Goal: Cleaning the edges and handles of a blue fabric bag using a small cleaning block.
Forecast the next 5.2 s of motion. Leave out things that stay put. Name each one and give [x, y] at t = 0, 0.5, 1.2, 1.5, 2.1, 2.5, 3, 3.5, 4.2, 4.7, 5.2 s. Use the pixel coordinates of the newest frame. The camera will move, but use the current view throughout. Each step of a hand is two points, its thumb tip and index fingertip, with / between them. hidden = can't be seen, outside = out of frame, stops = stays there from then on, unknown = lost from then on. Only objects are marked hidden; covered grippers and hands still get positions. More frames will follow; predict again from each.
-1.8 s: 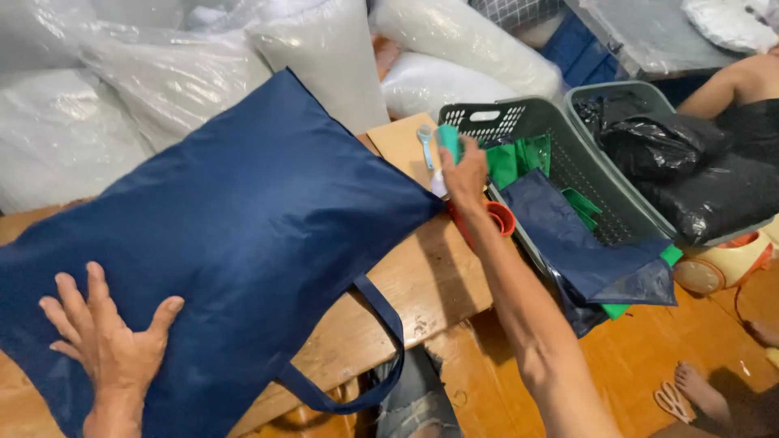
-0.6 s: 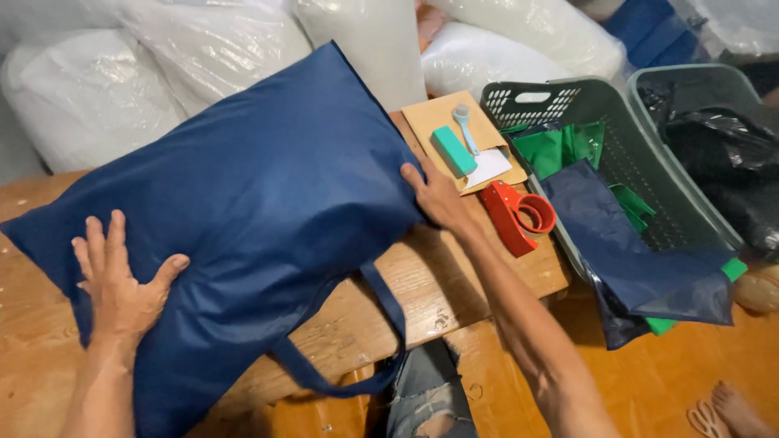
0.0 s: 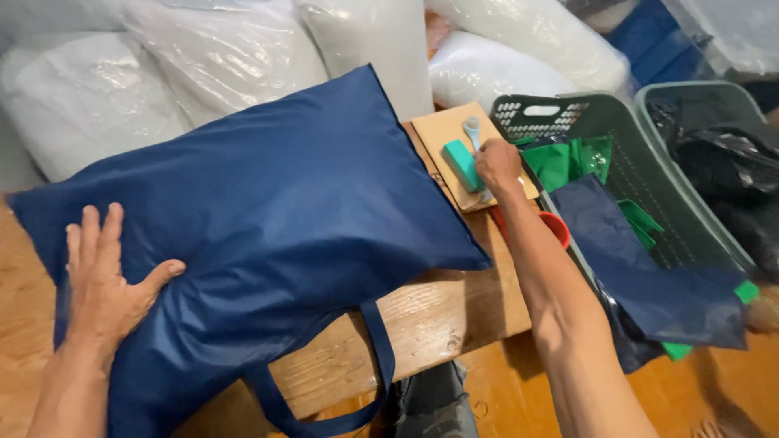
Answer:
navy blue stuffed fabric bag: [250, 243] [244, 244] [238, 235] [250, 201] [214, 201] [210, 200] [255, 180] [259, 185] [254, 194] [259, 206] [244, 201]
small light blue brush: [475, 139] [443, 131] [395, 292] [362, 284] [387, 261] [385, 220] [392, 208] [433, 340] outside [259, 428] [268, 420]
left hand: [177, 268]/[112, 210] [183, 269]/[82, 241] [154, 242]/[45, 262] [167, 191]/[134, 164] [144, 228]/[88, 235] [231, 243]/[147, 235] [220, 202]/[159, 195] [205, 399]/[208, 390] [223, 415]/[218, 398] [206, 429]/[201, 417] [214, 427]/[231, 410]
right hand: [478, 152]/[482, 156] [467, 150]/[464, 147] [389, 300]/[402, 310] [349, 299]/[354, 305] [381, 270]/[370, 261] [394, 238]/[395, 207] [396, 225]/[406, 204] [420, 347]/[419, 331] outside [282, 431]/[267, 406] [292, 425]/[275, 400]

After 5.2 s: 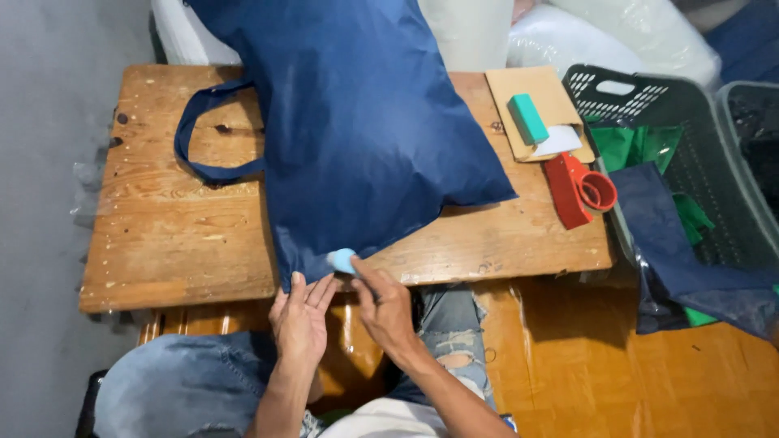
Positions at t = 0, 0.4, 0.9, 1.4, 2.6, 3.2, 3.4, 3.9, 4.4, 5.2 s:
navy blue stuffed fabric bag: [353, 103] [360, 110] [347, 117] [340, 116] [337, 124] [331, 129] [328, 129] [333, 130] [329, 134] [347, 140]
small light blue brush: [349, 265] [350, 265] [338, 270] [358, 262] [352, 274] [415, 256] [366, 270] [418, 261] [452, 255] [489, 258]
left hand: [295, 278]/[305, 276] [285, 274]/[293, 275] [291, 271]/[302, 288] [300, 274]/[306, 297] [312, 270]/[321, 280] [336, 266]/[357, 274] [327, 268]/[337, 276] [360, 255]/[378, 269] [386, 246]/[405, 253] [446, 241]/[459, 262]
right hand: [360, 285]/[352, 260] [363, 288]/[355, 259] [351, 289]/[340, 264] [374, 289]/[366, 258] [363, 297]/[354, 267] [414, 274]/[421, 246] [375, 295]/[371, 266] [423, 285]/[424, 256] [450, 273]/[456, 250] [485, 274]/[494, 251]

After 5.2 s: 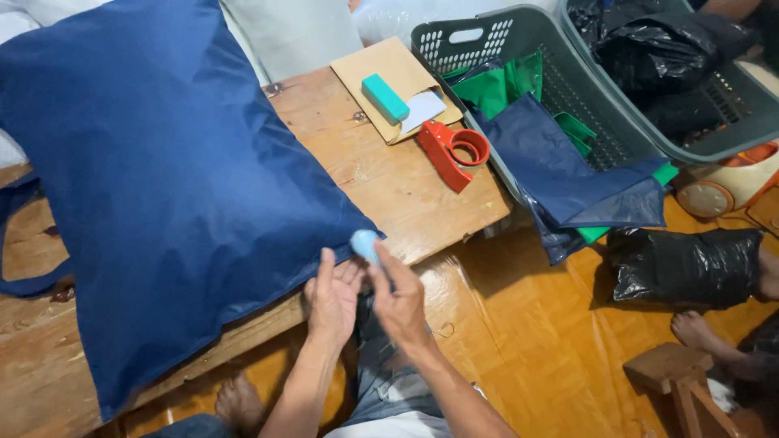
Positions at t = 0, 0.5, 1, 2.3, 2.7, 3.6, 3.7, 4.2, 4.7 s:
navy blue stuffed fabric bag: [164, 189] [170, 181] [165, 188] [165, 186] [153, 184] [165, 176] [169, 174] [177, 165] [167, 168]
small light blue brush: [370, 251] [399, 242] [386, 242] [371, 253] [300, 275] [172, 365] [163, 357] [188, 322] [321, 173]
left hand: [325, 248]/[346, 264] [336, 246]/[345, 261] [343, 252]/[355, 251] [319, 258]/[334, 265] [232, 296]/[248, 305] [132, 365]/[141, 369] [117, 360]/[132, 368] [100, 380]/[121, 356] [138, 313]/[140, 319]
right hand: [372, 268]/[373, 242] [402, 259]/[404, 238] [389, 260]/[389, 239] [375, 273]/[376, 249] [307, 296]/[303, 267] [191, 376]/[171, 356] [181, 371]/[160, 347] [220, 339]/[188, 322] [311, 187]/[325, 187]

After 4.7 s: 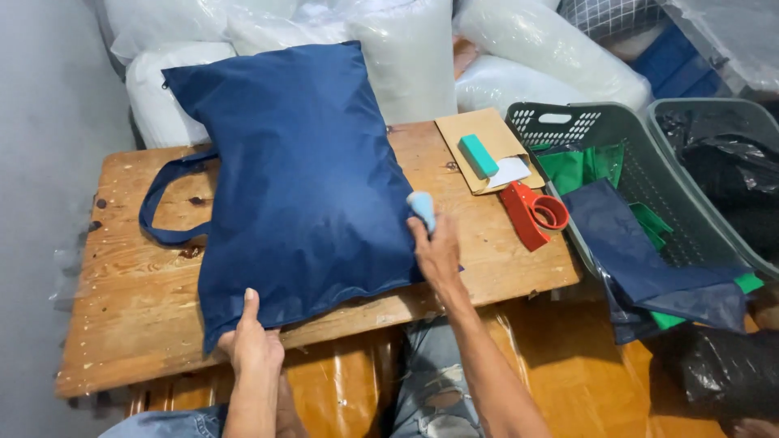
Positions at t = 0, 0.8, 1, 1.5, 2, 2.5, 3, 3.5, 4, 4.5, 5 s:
navy blue stuffed fabric bag: [304, 183] [310, 191] [298, 197] [315, 185] [315, 194] [306, 175] [355, 164] [338, 177] [338, 171] [340, 174] [331, 176]
small light blue brush: [424, 212] [333, 285] [332, 301] [462, 138] [395, 283] [357, 283] [387, 243] [441, 228] [328, 321] [279, 343] [293, 335]
left hand: [247, 297]/[242, 303] [248, 261]/[211, 277] [198, 257]/[142, 263] [305, 299]/[270, 269] [195, 251]/[177, 258] [271, 213]/[259, 213] [275, 244]/[266, 261] [278, 290]/[271, 296] [269, 335]/[261, 329] [268, 335]/[265, 325] [276, 332]/[271, 332]
right hand: [414, 221]/[423, 224] [310, 304]/[328, 315] [322, 320]/[322, 314] [454, 149]/[465, 158] [398, 294]/[403, 298] [337, 293]/[347, 310] [359, 244]/[368, 250] [423, 237]/[433, 238] [332, 332]/[329, 319] [282, 357]/[275, 335] [300, 347]/[295, 328]

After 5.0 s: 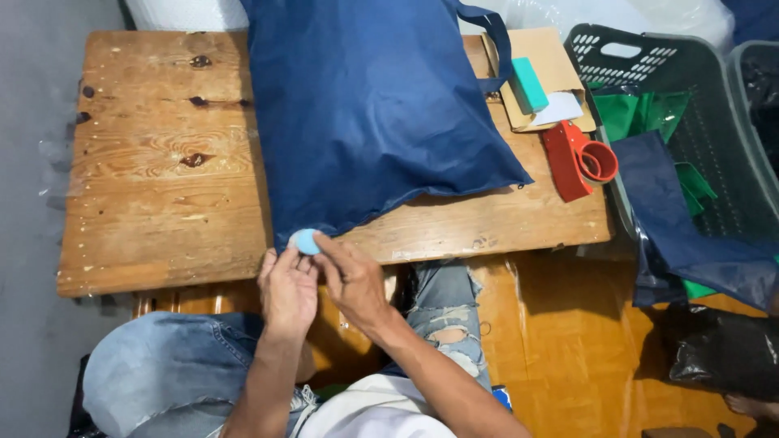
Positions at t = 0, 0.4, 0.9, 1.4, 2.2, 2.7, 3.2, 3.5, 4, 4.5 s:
navy blue stuffed fabric bag: [365, 79] [370, 87] [371, 90] [363, 98] [358, 81] [338, 80] [347, 81] [337, 87] [358, 85] [356, 83]
small light blue brush: [313, 246] [334, 245] [378, 226] [378, 232] [400, 227] [377, 230] [377, 232] [387, 230] [419, 227] [457, 225]
left hand: [292, 242]/[286, 242] [302, 242]/[299, 247] [314, 234]/[319, 242] [318, 232]/[326, 235] [327, 228]/[345, 228] [336, 231]/[347, 241] [332, 221]/[339, 231] [362, 206]/[366, 227] [369, 211]/[383, 227] [399, 207]/[407, 228]
right hand: [319, 259]/[315, 238] [338, 259]/[337, 239] [381, 238]/[382, 217] [383, 244]/[382, 223] [403, 240]/[404, 218] [376, 249]/[372, 222] [377, 244]/[379, 223] [385, 242]/[392, 221] [418, 242]/[425, 221] [455, 238]/[464, 217]

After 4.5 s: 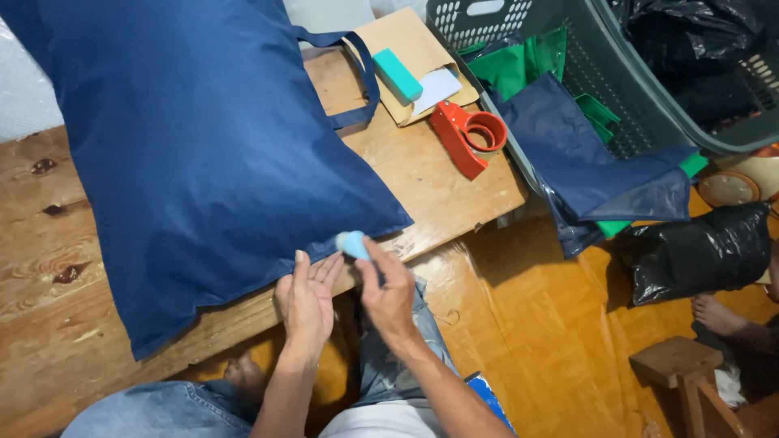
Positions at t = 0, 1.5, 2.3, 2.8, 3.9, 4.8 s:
navy blue stuffed fabric bag: [195, 140] [206, 136] [195, 151] [193, 158] [177, 137] [186, 135]
small light blue brush: [358, 248] [420, 218] [411, 212] [343, 176] [246, 320] [280, 293]
left hand: [295, 248]/[313, 265] [364, 225]/[378, 239] [263, 328]/[253, 324] [202, 254]/[110, 251] [82, 213]/outside [241, 250]/[205, 231]
right hand: [360, 262]/[362, 238] [423, 230]/[426, 211] [396, 225]/[400, 213] [346, 188]/[349, 184] [265, 326]/[264, 320] [284, 304]/[294, 294]

